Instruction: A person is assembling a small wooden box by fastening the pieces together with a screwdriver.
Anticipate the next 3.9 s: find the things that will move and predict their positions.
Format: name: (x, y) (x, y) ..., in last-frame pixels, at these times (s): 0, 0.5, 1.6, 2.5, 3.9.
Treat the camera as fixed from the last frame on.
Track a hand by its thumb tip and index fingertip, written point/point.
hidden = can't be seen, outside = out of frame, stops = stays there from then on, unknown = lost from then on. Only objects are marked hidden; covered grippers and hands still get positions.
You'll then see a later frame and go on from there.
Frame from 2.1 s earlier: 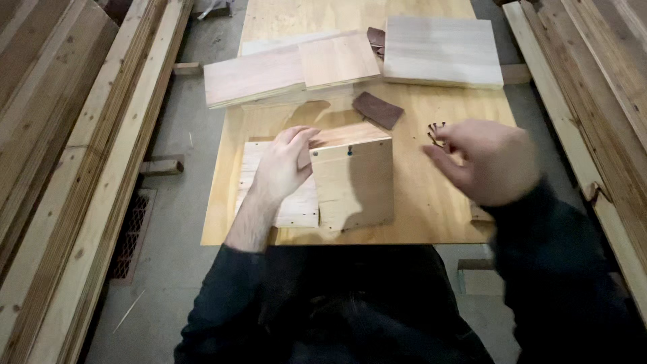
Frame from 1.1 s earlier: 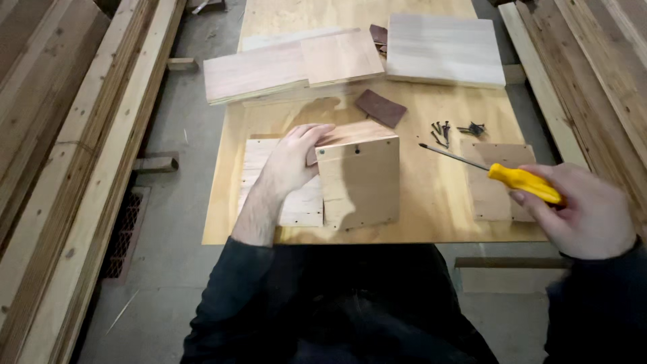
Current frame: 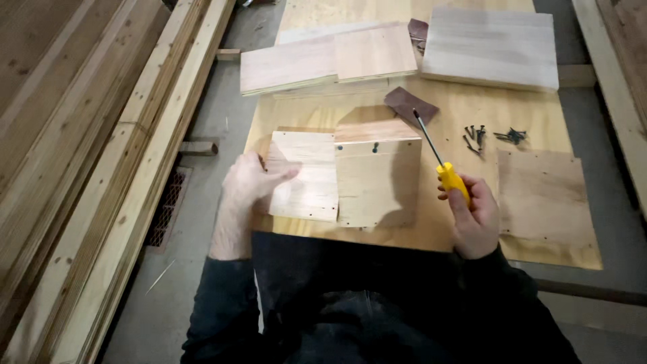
yellow-handled screwdriver: (444, 169) (436, 173) (469, 165) (435, 158) (368, 139)
partly assembled wooden box: (377, 175) (377, 175) (377, 175) (377, 175) (318, 176)
pale square wooden panel with drilled holes: (302, 175) (297, 175) (262, 70) (280, 64) (280, 64)
left hand: (302, 177)/(263, 167) (298, 176)/(251, 164) (238, 75)/(238, 80) (271, 75)/(269, 86) (292, 171)/(280, 139)
right hand: (454, 191)/(455, 178) (446, 192)/(445, 183) (480, 186)/(473, 174) (448, 175)/(440, 166) (391, 164)/(396, 131)

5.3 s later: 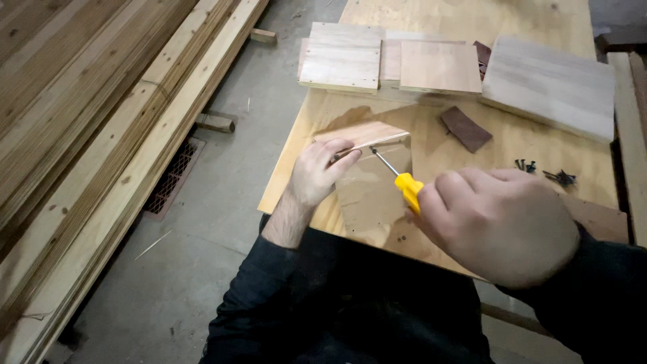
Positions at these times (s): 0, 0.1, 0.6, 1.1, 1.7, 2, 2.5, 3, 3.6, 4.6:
yellow-handled screwdriver: (401, 179) (399, 180) (410, 166) (402, 171) (403, 159) (400, 168) (402, 162) (407, 162) (404, 162) (411, 167)
left hand: (355, 159)/(352, 146) (351, 156)/(358, 149) (350, 152)/(359, 148) (319, 160)/(350, 132) (375, 147)/(375, 144) (368, 151)/(374, 144) (372, 161)/(351, 139) (320, 155)/(343, 138) (326, 151)/(346, 142) (330, 150)/(347, 143)
right hand: (408, 209)/(450, 214) (396, 213)/(448, 215) (427, 177)/(467, 193) (440, 180)/(438, 189) (434, 158)/(465, 183) (431, 173)/(449, 197) (415, 180)/(460, 186) (442, 167)/(456, 173) (411, 189)/(458, 179) (432, 165)/(452, 186)

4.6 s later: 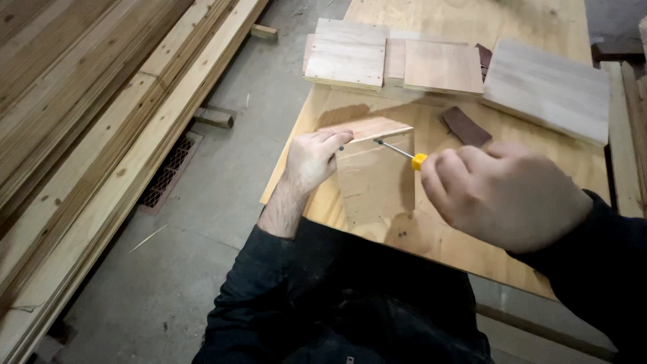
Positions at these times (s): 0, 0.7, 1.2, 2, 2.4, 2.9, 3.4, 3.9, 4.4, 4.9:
yellow-handled screwdriver: (418, 161) (424, 158) (420, 164) (417, 164) (409, 159) (419, 156) (414, 157) (399, 150) (414, 161) (417, 157)
left hand: (334, 145)/(351, 138) (330, 145)/(352, 139) (325, 147)/(351, 138) (347, 142)/(356, 129) (339, 143)/(357, 131) (343, 142)/(357, 130) stops
right hand: (439, 159)/(458, 181) (434, 159)/(473, 185) (432, 165)/(436, 175) (430, 177)/(432, 170) (441, 176)/(433, 175) (443, 156)/(457, 180) (429, 165)/(429, 160) (454, 156)/(440, 173) (438, 168)/(453, 189) (428, 173)/(433, 159)

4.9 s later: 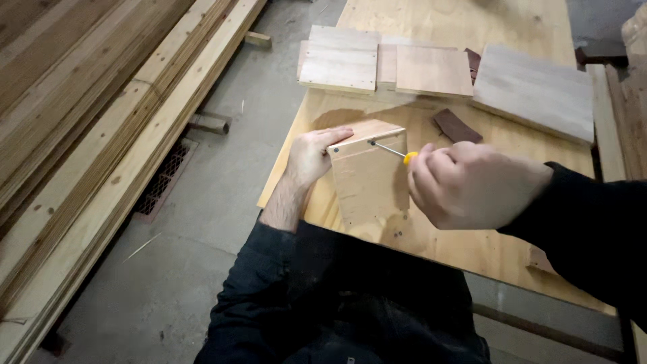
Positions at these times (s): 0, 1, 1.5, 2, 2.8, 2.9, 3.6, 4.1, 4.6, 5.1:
yellow-handled screwdriver: (409, 158) (392, 154) (401, 161) (403, 158) (398, 160) (398, 160) (405, 161) (408, 159) (401, 161) (402, 155)
right hand: (420, 173)/(424, 159) (439, 161)/(429, 177) (417, 161)/(446, 187) (425, 158)/(444, 178) (414, 160)/(439, 180) (407, 166)/(438, 183) (423, 185)/(423, 177) (425, 179)/(423, 172) (418, 172)/(430, 182) (417, 179)/(420, 174)

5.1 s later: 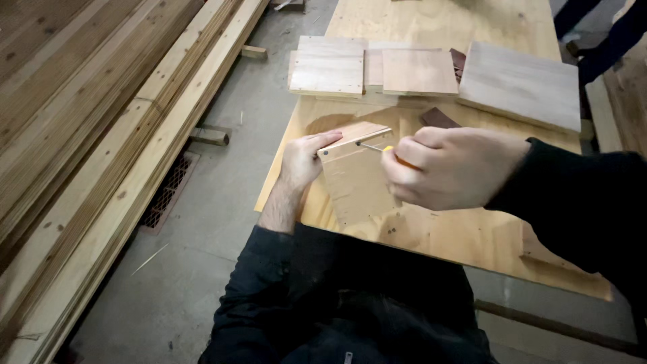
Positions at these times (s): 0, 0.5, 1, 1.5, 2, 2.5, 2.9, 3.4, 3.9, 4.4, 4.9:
right hand: (402, 174)/(405, 169) (393, 160)/(405, 165) (411, 172)/(416, 172) (407, 171)/(406, 171) (402, 174)/(424, 167) (399, 167)/(405, 162) (389, 167)/(407, 157) (417, 167)/(418, 168) (400, 174)/(401, 172) (403, 181)/(404, 179) (402, 175)/(407, 176)

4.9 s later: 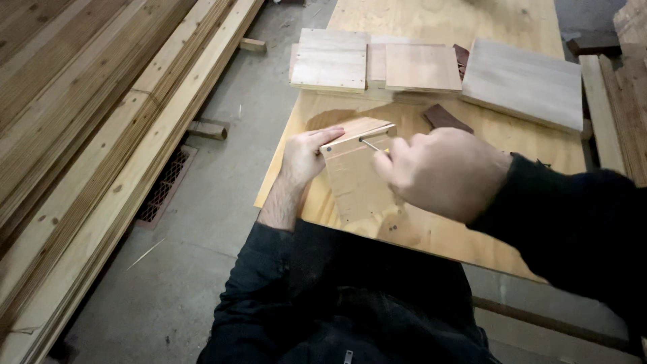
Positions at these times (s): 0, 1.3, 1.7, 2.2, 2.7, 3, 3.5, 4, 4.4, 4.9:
right hand: (406, 172)/(411, 174) (400, 166)/(409, 172) (411, 167)/(409, 163) (400, 176)/(423, 162) (413, 166)/(419, 165) (401, 160)/(418, 152) (407, 176)/(413, 173) (399, 159)/(404, 155) (409, 158)/(414, 166) (397, 159)/(410, 149)

